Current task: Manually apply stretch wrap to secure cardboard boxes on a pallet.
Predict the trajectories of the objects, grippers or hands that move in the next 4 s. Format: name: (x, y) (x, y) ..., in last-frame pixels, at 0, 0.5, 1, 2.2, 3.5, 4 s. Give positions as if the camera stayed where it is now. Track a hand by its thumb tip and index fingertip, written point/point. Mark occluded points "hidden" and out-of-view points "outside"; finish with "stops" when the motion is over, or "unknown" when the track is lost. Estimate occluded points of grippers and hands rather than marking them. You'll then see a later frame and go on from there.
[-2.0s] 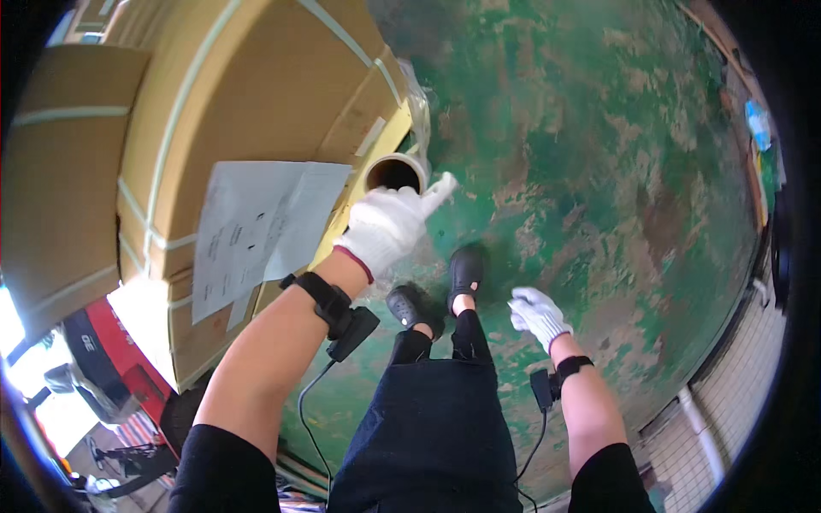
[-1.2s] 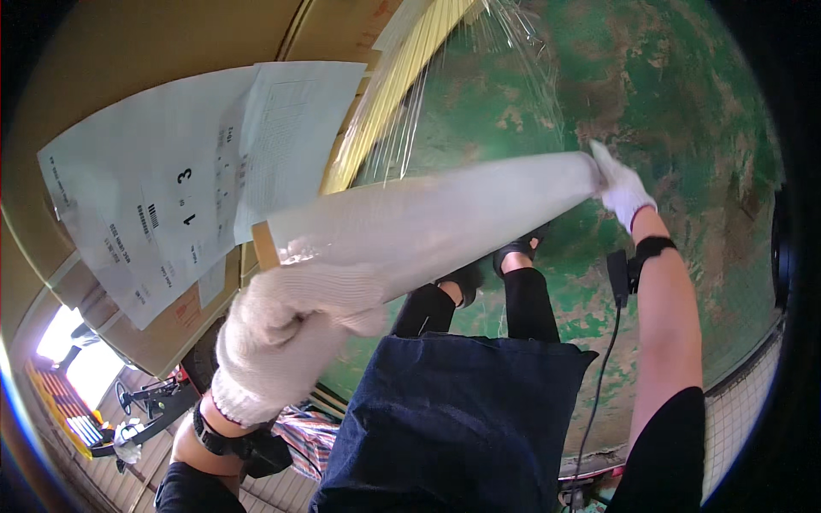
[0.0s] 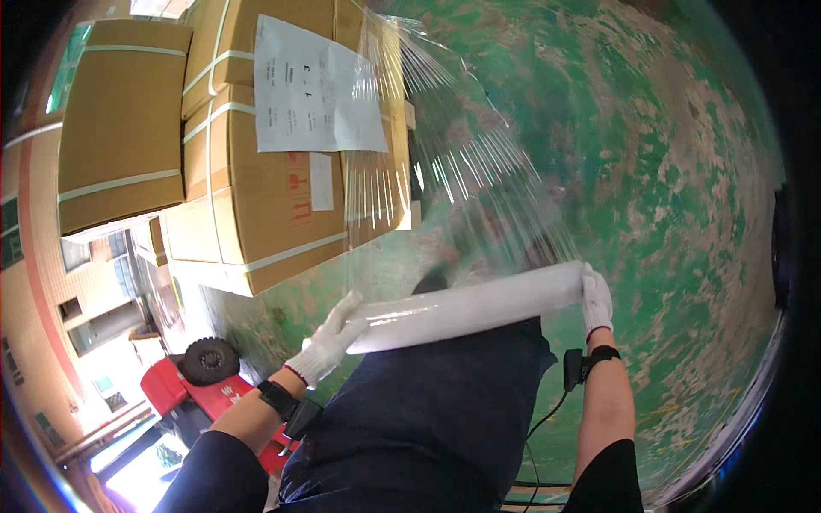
roll of clear stretch wrap: (468, 310) (407, 318) (358, 291) (222, 301) (192, 257) (188, 188)
left hand: (364, 320)/(354, 294) (322, 307)/(323, 282) (309, 309)/(311, 279) (190, 274)/(198, 257) (172, 224)/(183, 219) (146, 191)/(160, 192)
right hand: (588, 266)/(587, 269) (521, 318)/(532, 314) (448, 298)/(453, 299) (264, 349)/(268, 346) (211, 298)/(220, 298) (221, 210)/(226, 202)

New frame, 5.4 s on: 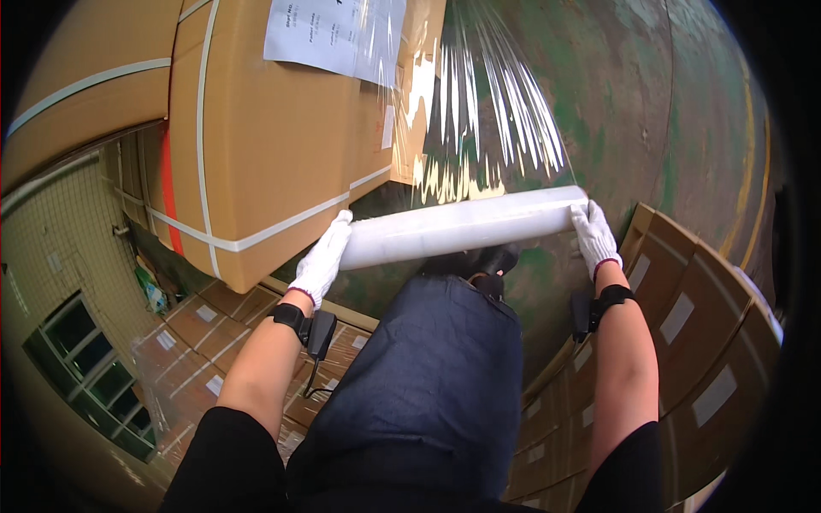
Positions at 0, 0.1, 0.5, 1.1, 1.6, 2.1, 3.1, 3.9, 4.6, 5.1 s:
roll of clear stretch wrap: (464, 227) (469, 232) (454, 254) (362, 237) (263, 226) (231, 239) (186, 210) (183, 180) (175, 80) (176, 37)
left hand: (351, 230)/(353, 218) (353, 226)/(353, 217) (343, 255)/(345, 226) (278, 283)/(293, 244) (201, 274)/(216, 237) (186, 228)/(195, 205) (168, 177)/(177, 164) (164, 149)/(178, 139) (144, 80)/(155, 72) (169, 16)/(179, 12)
right hand: (581, 211)/(593, 204) (584, 221)/(597, 213) (569, 252)/(591, 250) (462, 240)/(468, 241) (345, 255)/(334, 257) (286, 289)/(297, 292) (206, 255)/(214, 257) (196, 226)/(206, 229) (192, 111)/(198, 103) (175, 70)/(181, 66)

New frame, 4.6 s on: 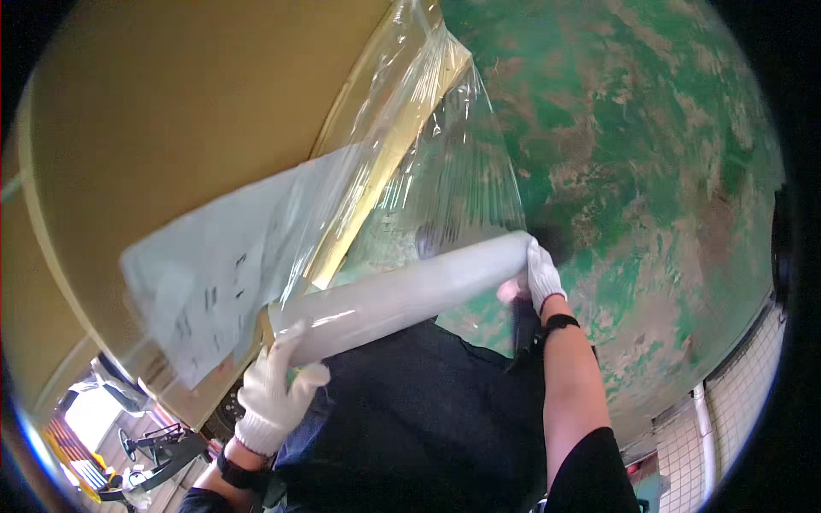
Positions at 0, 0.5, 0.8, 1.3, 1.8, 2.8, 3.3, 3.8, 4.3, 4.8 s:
roll of clear stretch wrap: (410, 294) (383, 370) (347, 358) (338, 365) (233, 295) (161, 247) (153, 248) (125, 192) (124, 190) (131, 109)
left hand: (336, 374)/(301, 329) (297, 383)/(292, 364) (268, 357)/(268, 338) (253, 345)/(255, 322) (192, 335)/(195, 321) (130, 222)/(140, 208) (122, 217)/(132, 211) (105, 159)/(115, 148) (106, 157)/(121, 147) (93, 111)/(103, 110)
right hand: (535, 232)/(529, 241) (490, 350)/(495, 345) (443, 360)/(452, 356) (434, 383)/(452, 375) (310, 291)/(305, 283) (197, 287)/(203, 283) (186, 299)/(196, 299) (147, 235)/(155, 235) (139, 235)/(147, 234) (159, 128)/(167, 115)

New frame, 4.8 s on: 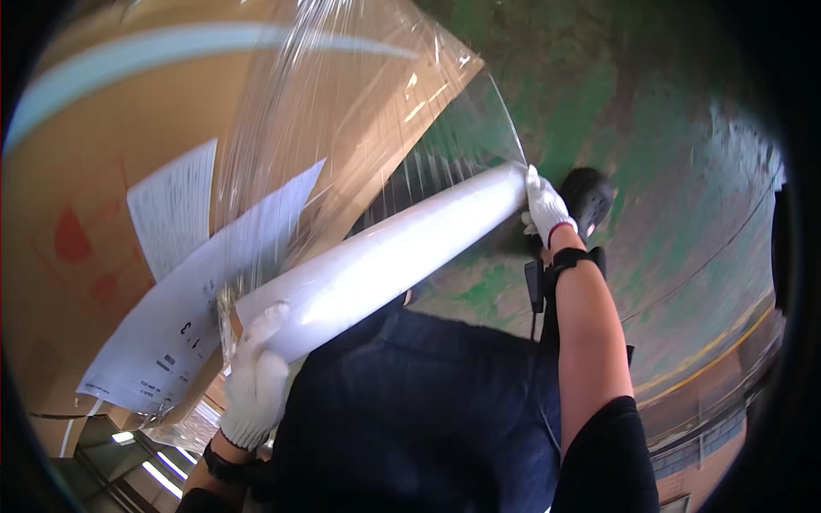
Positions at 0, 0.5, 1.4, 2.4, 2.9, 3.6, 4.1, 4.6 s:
roll of clear stretch wrap: (391, 256) (381, 346) (331, 355) (209, 271) (177, 234) (133, 196) (141, 160) (120, 129)
left hand: (271, 354)/(277, 320) (266, 360)/(277, 338) (251, 356)/(254, 332) (165, 302)/(167, 282) (135, 238)/(141, 226) (103, 185)/(110, 175) unknown
right hand: (528, 166)/(524, 180) (523, 319)/(528, 312) (436, 360)/(448, 349) (275, 278)/(277, 267) (233, 260)/(237, 250) (172, 227)/(176, 220) (158, 210)/(165, 206) (154, 144)/(159, 134)

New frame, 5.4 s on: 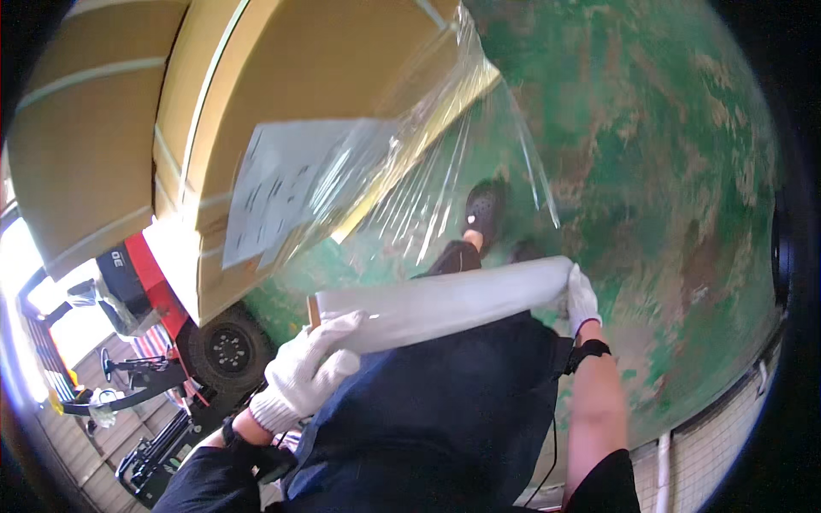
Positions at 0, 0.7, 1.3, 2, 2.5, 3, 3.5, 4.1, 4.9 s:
roll of clear stretch wrap: (449, 304) (329, 374) (273, 356) (180, 287) (148, 235) (134, 193) (132, 149) (133, 42) outside
left hand: (357, 363)/(351, 326) (240, 383)/(246, 362) (198, 338)/(203, 314) (128, 287)/(138, 271) (111, 212)/(121, 204) (105, 172)/(114, 168) (104, 133)/(110, 129) (88, 50)/(91, 38) unknown
right hand: (574, 267)/(567, 274) (457, 383)/(461, 374) (369, 391)/(381, 384) (239, 334)/(249, 329) (181, 286)/(190, 281) (159, 241)/(165, 237) (153, 195)/(159, 190) (158, 81)/(159, 78) outside

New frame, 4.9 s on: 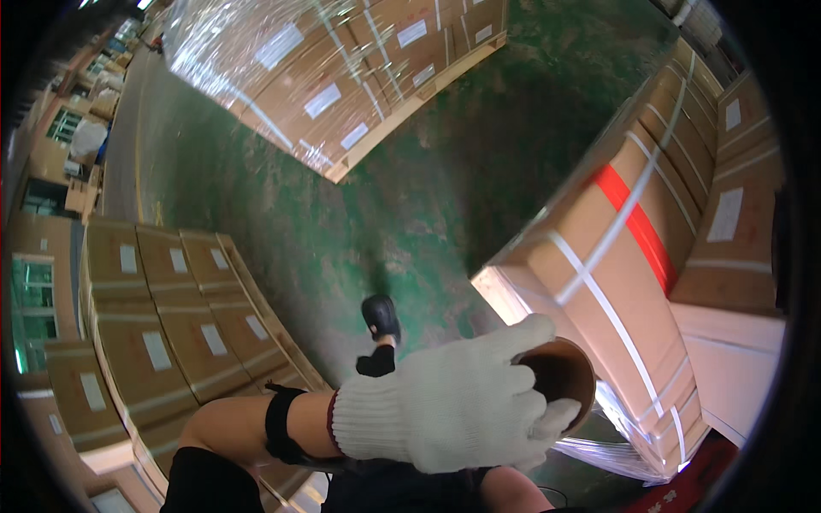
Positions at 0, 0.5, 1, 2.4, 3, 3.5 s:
roll of clear stretch wrap: (545, 391) (384, 173) (601, 183) (639, 45) (691, 81) (722, 130)
left hand: (516, 426)/(564, 398) (398, 69)/(409, 38) outside/(589, 9) (677, 13)/(685, 23) unknown
right hand: (409, 400)/(408, 394) (334, 299)/(370, 300) (381, 164)/(405, 170) (565, 31)/(560, 40) (632, 60)/(632, 59) (672, 73)/(681, 88)

